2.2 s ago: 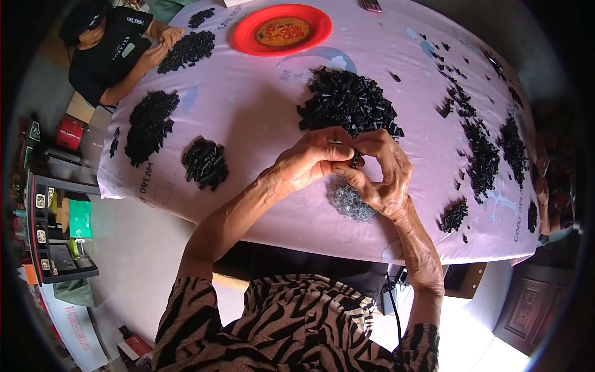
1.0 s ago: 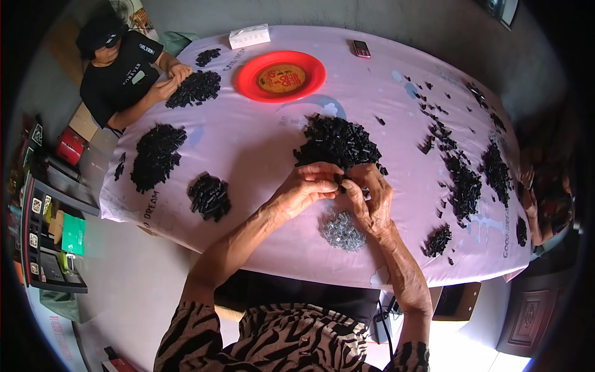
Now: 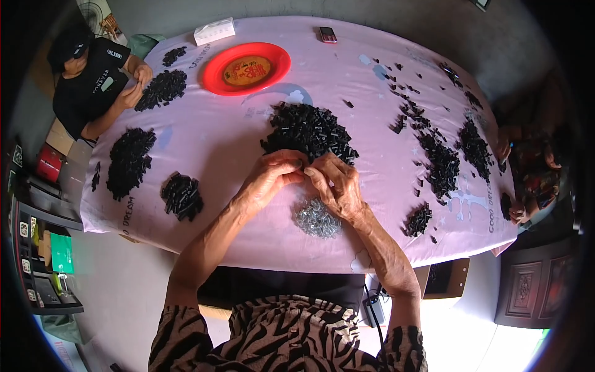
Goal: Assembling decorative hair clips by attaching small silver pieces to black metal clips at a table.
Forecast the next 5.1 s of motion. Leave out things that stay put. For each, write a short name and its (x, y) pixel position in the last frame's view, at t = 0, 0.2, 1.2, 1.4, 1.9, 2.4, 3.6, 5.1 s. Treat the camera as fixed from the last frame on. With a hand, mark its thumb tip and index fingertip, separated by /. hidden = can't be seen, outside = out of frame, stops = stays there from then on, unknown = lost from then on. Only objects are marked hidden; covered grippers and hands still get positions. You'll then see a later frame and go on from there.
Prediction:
black metal hair clip: (305, 167) (304, 166) (300, 170) (284, 145) (169, 199) (172, 194) hidden hidden
left hand: (294, 164)/(303, 156) (295, 167)/(303, 156) (293, 171)/(299, 159) (276, 142)/(279, 133) (170, 207)/(162, 196) (172, 198)/(167, 188) (303, 173)/(307, 167) (298, 180)/(299, 174)
right hand: (310, 173)/(313, 169) (310, 173)/(311, 168) (306, 179)/(304, 173) (337, 159)/(337, 156) (336, 148)/(335, 148) (340, 145)/(341, 147) (385, 134)/(371, 145) (370, 130)/(357, 143)

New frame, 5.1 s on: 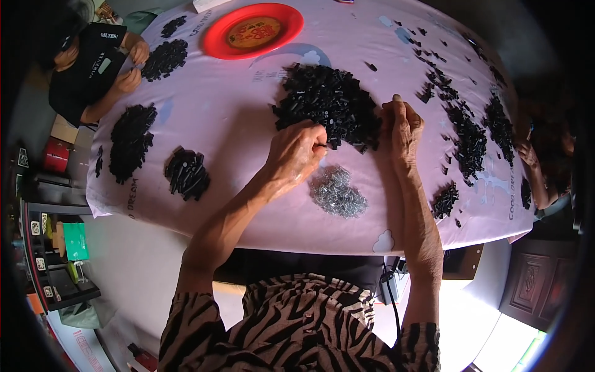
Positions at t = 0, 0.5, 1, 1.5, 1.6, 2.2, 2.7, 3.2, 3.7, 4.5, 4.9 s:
black metal hair clip: (323, 145) (323, 131) (336, 145) (335, 147) (335, 147) (326, 145) stops
left hand: (317, 150)/(318, 143) (320, 133)/(322, 128) (331, 148)/(337, 143) (330, 149)/(334, 145) (331, 150)/(334, 145) (320, 144)/(324, 142) (320, 145)/(323, 141) (318, 146)/(322, 142) (321, 146)/(322, 141) (324, 142)/(328, 139) (324, 147)/(327, 138)
right hand: (397, 97)/(383, 110) (407, 97)/(390, 109) (403, 99)/(385, 116) (428, 98)/(409, 101) (427, 98)/(411, 100) (432, 92)/(406, 87) (432, 95)/(402, 88) (429, 91)/(400, 88) (427, 90)/(398, 87) (438, 91)/(411, 87) (437, 90)/(411, 88)

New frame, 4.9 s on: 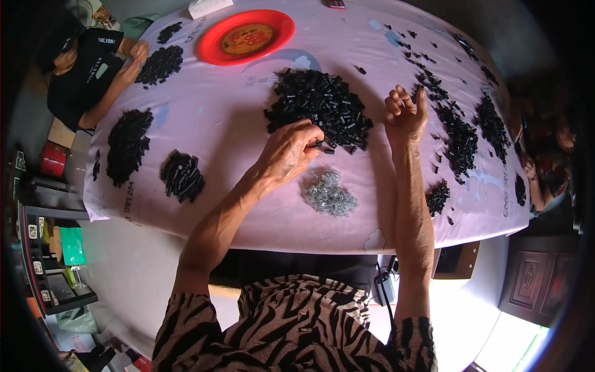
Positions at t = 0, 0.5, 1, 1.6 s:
black metal hair clip: (315, 145) (321, 146) (322, 147) (327, 149)
left hand: (313, 149)/(316, 140) (319, 150)/(321, 145) (318, 149)/(323, 145) (321, 153)/(324, 149)

